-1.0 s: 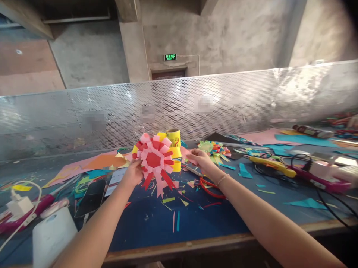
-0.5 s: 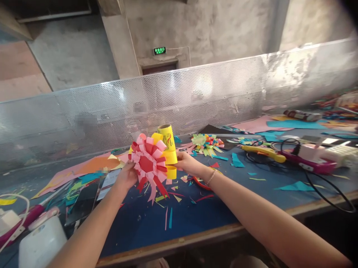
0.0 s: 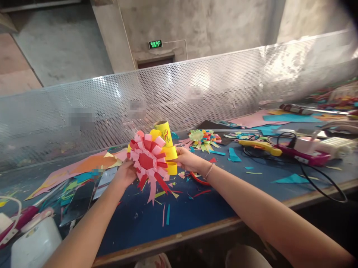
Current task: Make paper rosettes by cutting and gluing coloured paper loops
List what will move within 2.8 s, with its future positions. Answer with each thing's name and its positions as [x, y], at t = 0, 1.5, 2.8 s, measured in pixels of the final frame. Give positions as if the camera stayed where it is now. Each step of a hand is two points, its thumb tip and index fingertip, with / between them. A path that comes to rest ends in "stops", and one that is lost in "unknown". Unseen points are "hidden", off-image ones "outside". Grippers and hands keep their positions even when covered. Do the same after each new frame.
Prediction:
left hand: [137, 160]/[135, 155] [140, 155]/[129, 145] [136, 155]/[127, 147]
right hand: [167, 162]/[162, 156] [177, 159]/[167, 152] [176, 152]/[172, 152]

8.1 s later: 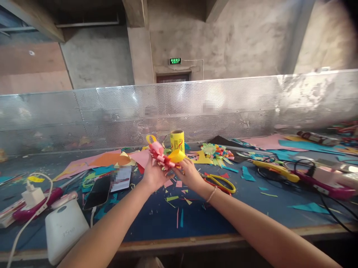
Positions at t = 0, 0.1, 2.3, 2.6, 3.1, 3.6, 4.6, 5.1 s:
pink, red and yellow paper rosette: [162, 156] [170, 150] [163, 177] stops
yellow paper piece: [200, 158] [200, 158] [195, 157] [198, 154] [172, 149] [153, 153] [143, 152] [150, 152]
scissors with red and yellow handles: [215, 182] [215, 182] [215, 182] [215, 182] [215, 182] [215, 182] [213, 167] [183, 173]
right hand: [174, 168]/[172, 164] [180, 161]/[179, 162] [205, 164]/[203, 163] [208, 159]/[207, 157] [182, 157]/[185, 155] [203, 155]/[199, 155] [205, 159]/[208, 158] [177, 173]/[182, 169]

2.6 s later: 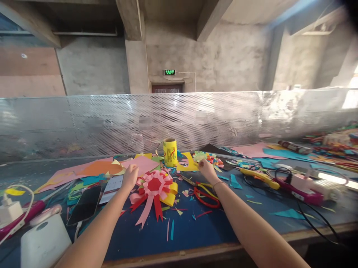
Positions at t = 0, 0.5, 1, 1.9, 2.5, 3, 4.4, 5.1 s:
yellow paper piece: [189, 162] [164, 158] [145, 163] [135, 162] [142, 162] [142, 162] hidden [145, 163]
scissors with red and yellow handles: [201, 191] [201, 191] [201, 191] [202, 176] [172, 184] hidden [175, 179] [169, 184]
left hand: [138, 167]/[138, 166] [156, 170]/[154, 161] [147, 165]/[143, 172] [140, 163]/[136, 169] [147, 165]/[144, 171] [149, 164]/[144, 171] unknown
right hand: [200, 167]/[198, 165] [174, 166]/[177, 164] [194, 164]/[191, 163] [196, 168]/[199, 167] [168, 183]/[174, 178] unknown

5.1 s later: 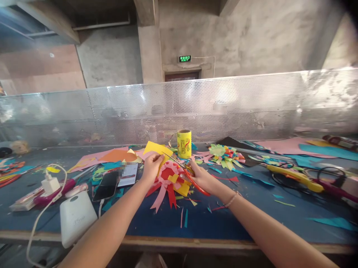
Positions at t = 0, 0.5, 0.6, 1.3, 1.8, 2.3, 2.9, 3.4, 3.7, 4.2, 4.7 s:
yellow paper piece: [159, 151] [161, 151] [161, 149] [163, 149] [166, 152] [168, 153] [170, 156] [171, 158] [171, 159] [173, 159] [174, 160]
left hand: [164, 155]/[164, 160] [165, 156]/[165, 156] [165, 156]/[166, 155] [165, 155]/[165, 156] [169, 158]/[169, 158] [171, 160]/[170, 161] [166, 156]/[165, 158] [168, 158]/[168, 161] [168, 158]/[167, 161] [172, 161]/[171, 164] [175, 164]/[174, 166]

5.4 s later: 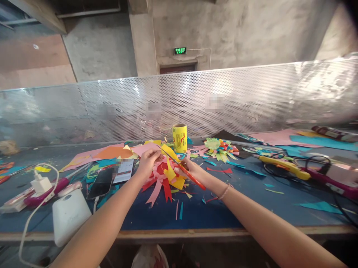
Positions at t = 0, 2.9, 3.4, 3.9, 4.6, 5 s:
yellow paper piece: [169, 156] [156, 149] [163, 158] [161, 153] [168, 161] [162, 175]
scissors with red and yellow handles: [181, 167] [204, 167] stops
yellow hot glue gun: [285, 166] hidden [272, 161] [276, 117] [232, 136] [231, 136]
left hand: [162, 152]/[162, 154] [159, 151]/[157, 148] [163, 153]/[162, 152] [159, 151]/[160, 149] [173, 155]/[170, 153] [174, 171]/[174, 170]
right hand: [174, 170]/[179, 168] [268, 156]/[269, 152] [274, 150]/[276, 156] [271, 129]/[270, 131] [216, 143]/[224, 143] [215, 144]/[223, 144]

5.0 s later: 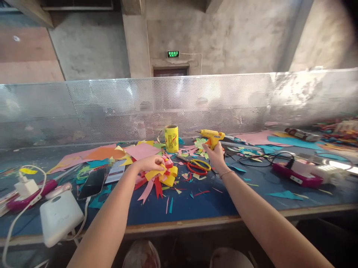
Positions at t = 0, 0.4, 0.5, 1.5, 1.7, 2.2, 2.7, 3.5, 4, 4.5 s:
yellow paper piece: [154, 173] [155, 173] [153, 176] [147, 150] [145, 150] [160, 151] [161, 151] [160, 151] [161, 151] [166, 153]
yellow hot glue gun: [213, 136] [212, 136] [211, 137] [209, 137] [210, 137] [193, 144] [186, 148] [185, 148] [187, 147] [199, 156]
left hand: [165, 169]/[165, 169] [163, 170]/[164, 170] [163, 174]/[163, 173] [151, 147]/[151, 147] [148, 146]/[146, 147] [162, 152]/[157, 148] [163, 153]/[162, 151] [162, 151]/[161, 152] [162, 150]/[160, 150] [168, 154]/[165, 152]
right hand: [203, 144]/[210, 143] [202, 144]/[209, 144] [202, 144]/[208, 144] [201, 145]/[207, 144] [200, 145]/[208, 145] [189, 152]/[196, 149] [187, 155]/[192, 151] [188, 155]/[192, 151] [188, 154]/[194, 149] [196, 158]/[202, 152]

